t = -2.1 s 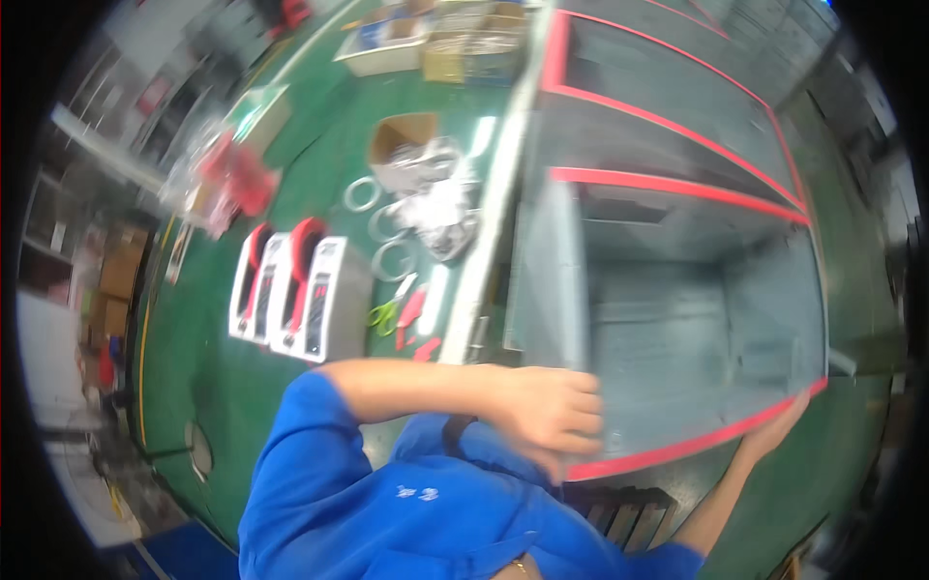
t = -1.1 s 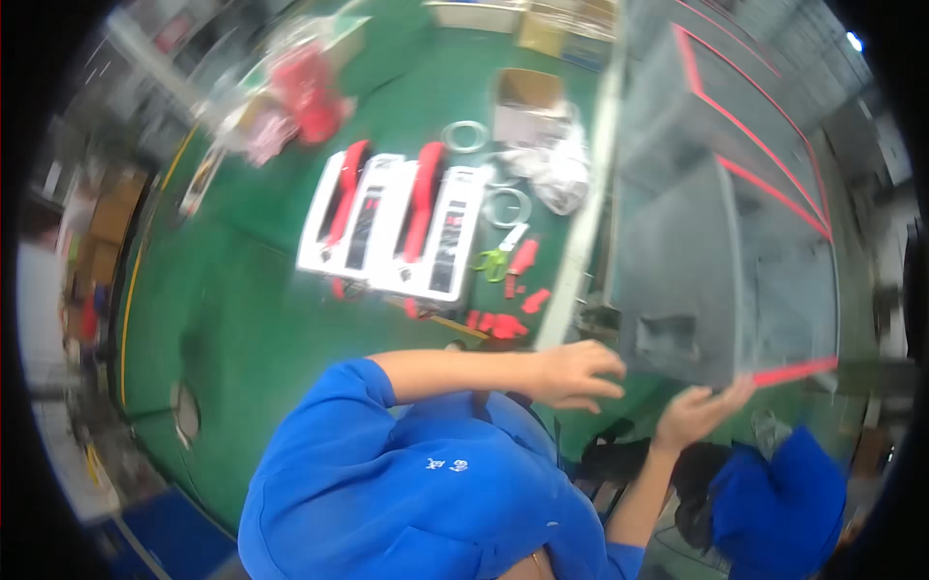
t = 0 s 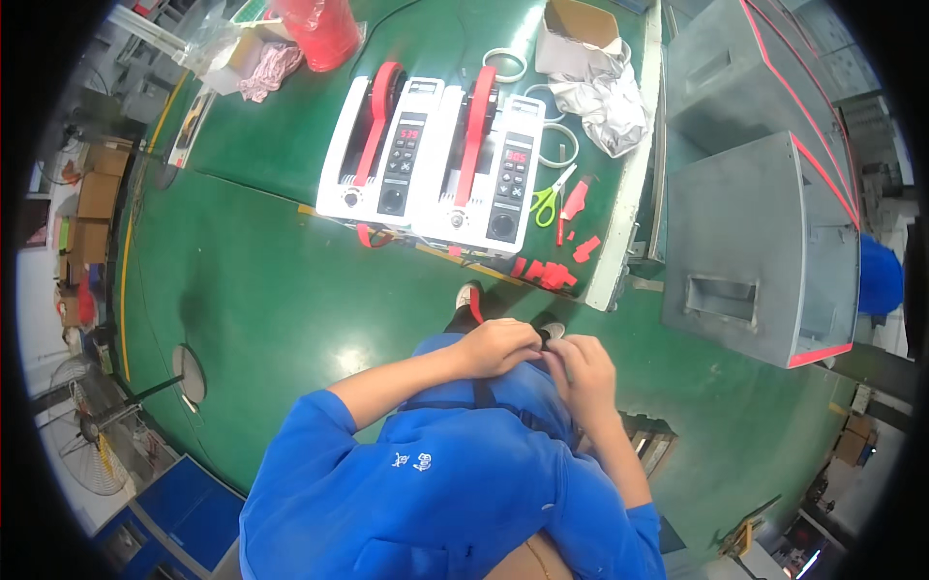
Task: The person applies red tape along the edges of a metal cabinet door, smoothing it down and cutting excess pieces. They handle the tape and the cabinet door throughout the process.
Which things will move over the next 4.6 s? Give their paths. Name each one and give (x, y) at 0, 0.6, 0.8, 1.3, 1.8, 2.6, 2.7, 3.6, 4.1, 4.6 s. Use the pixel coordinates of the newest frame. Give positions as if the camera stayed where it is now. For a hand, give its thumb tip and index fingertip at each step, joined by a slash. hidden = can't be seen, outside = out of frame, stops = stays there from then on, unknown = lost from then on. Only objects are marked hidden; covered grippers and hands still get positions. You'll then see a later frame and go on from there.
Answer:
red tape strip: hidden (748, 345) (786, 318) (800, 255) (795, 254) (786, 249) stops
left hand: (530, 358)/(535, 346) (693, 291)/(699, 284) (744, 225)/(747, 216) (762, 135)/(763, 134) (776, 124)/(772, 121) stops
right hand: (549, 360)/(555, 346) (782, 397)/(787, 393) (804, 391)/(808, 384) (807, 365)/(806, 365) (795, 366)/(788, 369) (777, 363)/(772, 370) stops

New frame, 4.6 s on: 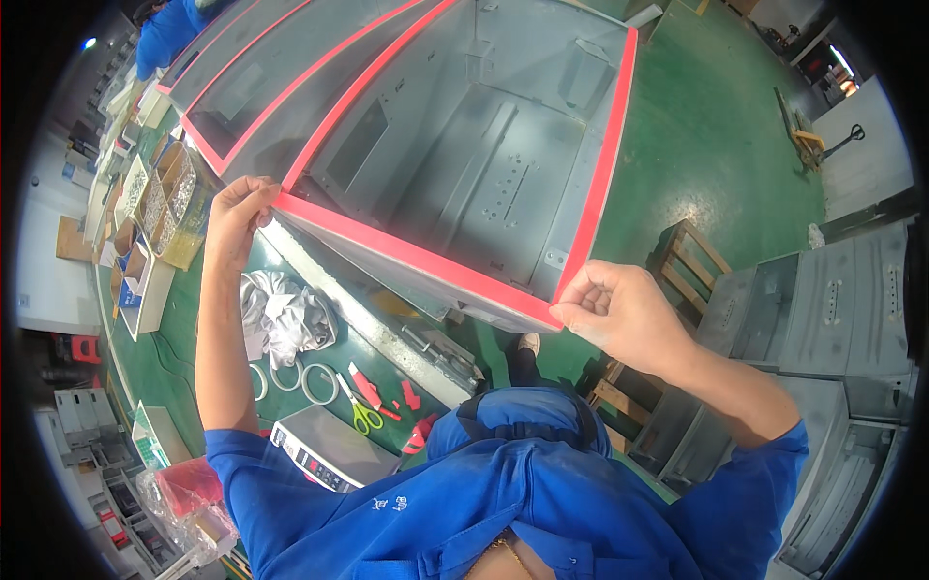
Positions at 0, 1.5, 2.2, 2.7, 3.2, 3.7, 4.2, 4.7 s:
right hand: (559, 310)/(573, 312) (556, 311)/(569, 313) (558, 309)/(568, 310) (556, 311)/(566, 312) (557, 310)/(566, 314) (561, 314)/(567, 306) (584, 324)/(583, 309) (581, 328)/(574, 307)

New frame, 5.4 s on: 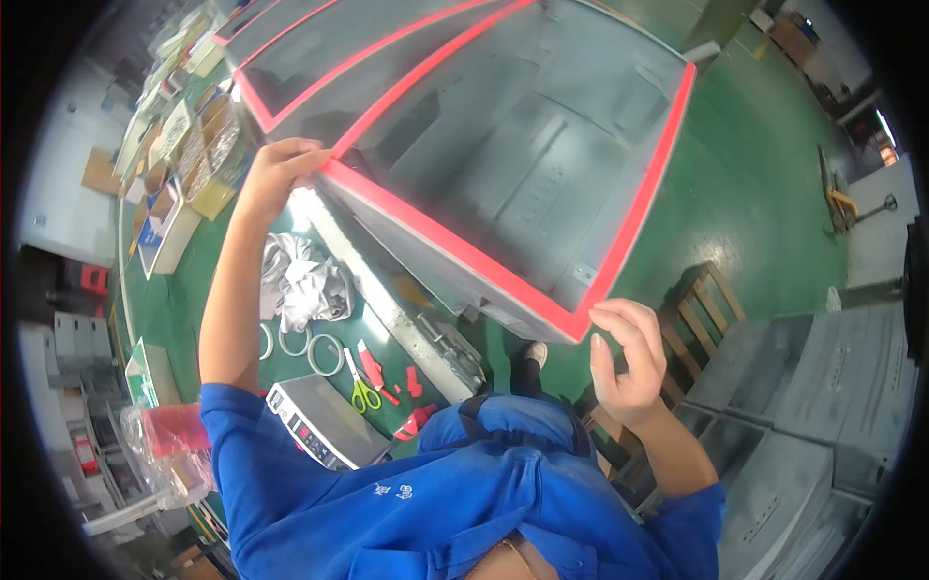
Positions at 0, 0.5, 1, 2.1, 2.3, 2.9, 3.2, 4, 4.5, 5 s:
red tape strip: (450, 244) (433, 225) (437, 226) (440, 226) (441, 228) (443, 229) (448, 235) (442, 245) stops
left hand: (324, 154)/(325, 153) (342, 149)/(341, 149) (342, 157)/(342, 156) (344, 154)/(344, 155) (344, 156)/(343, 155) (343, 158)/(340, 156) (344, 158)/(339, 158) (309, 175)/(308, 166) (496, 300)/(509, 256) (612, 366)/(621, 338)
right hand: (599, 336)/(599, 314) (608, 337)/(605, 311) (608, 338)/(605, 309) (610, 334)/(605, 307) (609, 334)/(605, 306) (607, 334)/(601, 309) (605, 334)/(598, 309) (600, 331)/(585, 310) (607, 317)/(591, 308) (373, 214)/(349, 148)

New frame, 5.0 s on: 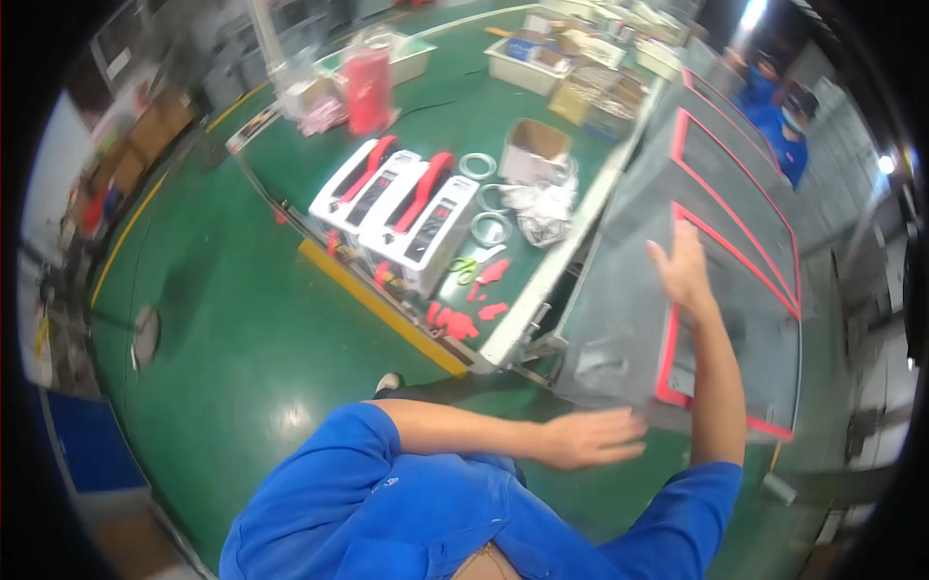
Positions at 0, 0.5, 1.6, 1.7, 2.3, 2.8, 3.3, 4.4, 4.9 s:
red tape strip: (382, 273) (369, 267) (291, 286) (283, 278) (281, 267) (282, 273) (299, 271) (281, 263) (228, 249)
red tape strip: hidden hidden (395, 292) (396, 294) (396, 291) (396, 297) (394, 298) (344, 321) (287, 284)
left hand: (602, 453)/(636, 443) (392, 297)/(388, 286) (320, 320)/(325, 303) (313, 312)/(317, 297) (309, 305)/(314, 301) (310, 308)/(315, 304) (333, 306)/(335, 299) (324, 300)/(325, 299) (275, 289)/(276, 281)
right hand: (649, 246)/(679, 219) (670, 255)/(706, 236) (393, 297)/(405, 293) (393, 294)/(404, 290) (390, 290)/(397, 291) (389, 304)/(392, 305) (385, 314)/(386, 315) (359, 352)/(369, 341) (403, 321)/(409, 309)

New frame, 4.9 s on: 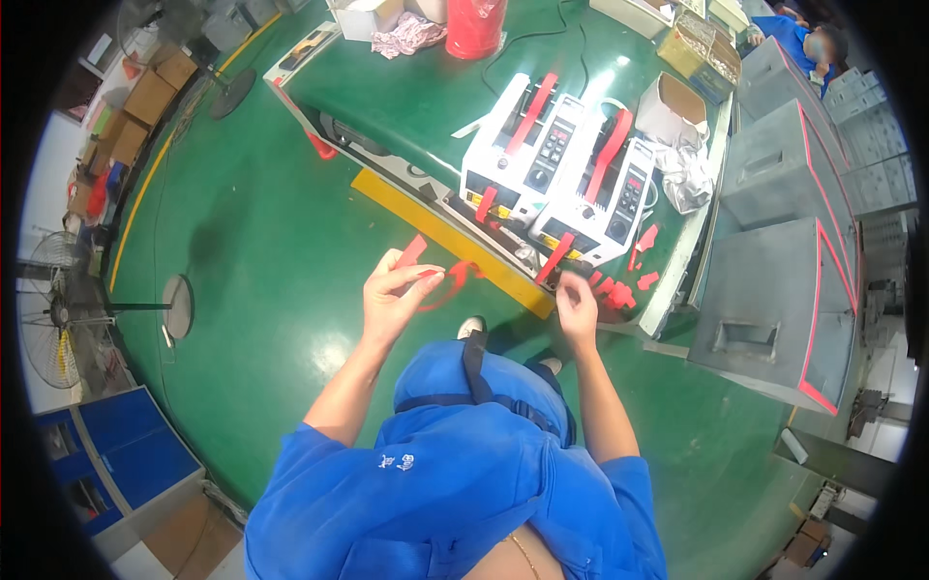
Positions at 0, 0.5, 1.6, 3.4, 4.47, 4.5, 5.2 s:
red tape strip: (412, 254) (408, 252) (415, 251) (426, 271) (710, 449) (714, 447) (776, 449)
red tape strip: (459, 273) (459, 274) (462, 271) (476, 304) (702, 469) (705, 469) (775, 438)
red tape strip: (555, 258) (559, 263) (590, 286) (556, 298) (685, 489) (690, 489) (778, 421)
left hand: (438, 280)/(438, 268) (436, 277)/(433, 259) (442, 276)/(429, 255) (448, 295)/(438, 279) (696, 467)/(707, 459) (700, 466)/(711, 457) (770, 459)/(776, 455)
right hand: (559, 290)/(564, 276) (555, 270)/(557, 274) (548, 296)/(557, 288) (541, 319)/(547, 314) (665, 487)/(667, 488) (673, 486)/(675, 487) (688, 511)/(687, 514)

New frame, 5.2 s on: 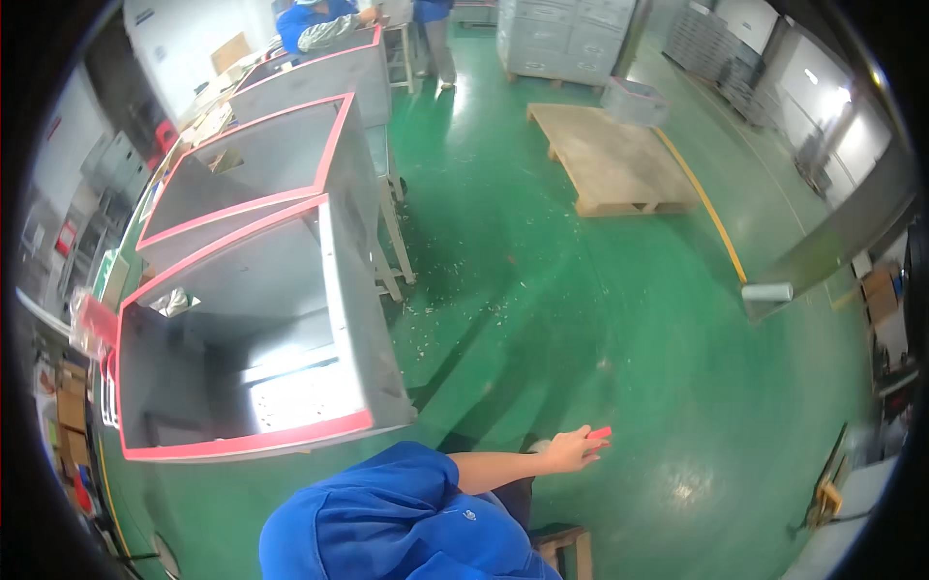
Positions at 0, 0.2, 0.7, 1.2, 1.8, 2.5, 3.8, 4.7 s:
red tape strip: (598, 434) (602, 352) (516, 257) (488, 123) (482, 74) hidden hidden hidden
red tape strip: (560, 434) (612, 390) (535, 233) (499, 96) (475, 54) hidden hidden hidden
red tape strip: (563, 399) (597, 347) (649, 247) (549, 126) (506, 69) (483, 53) (487, 120) (474, 66)
left hand: (595, 458)/(607, 441) (608, 376)/(611, 359) (521, 223)/(510, 214) (493, 99)/(484, 91) (473, 61)/(466, 52) (457, 53)/(453, 46) (444, 77)/(441, 77) (445, 156)/(442, 161)
right hand: (558, 561)/(570, 561) (620, 502)/(629, 497) (642, 257)/(645, 253) (549, 126)/(549, 123) (508, 73)/(507, 72) (483, 58)/(483, 57) (478, 100)/(476, 105) (470, 69)/(470, 64)

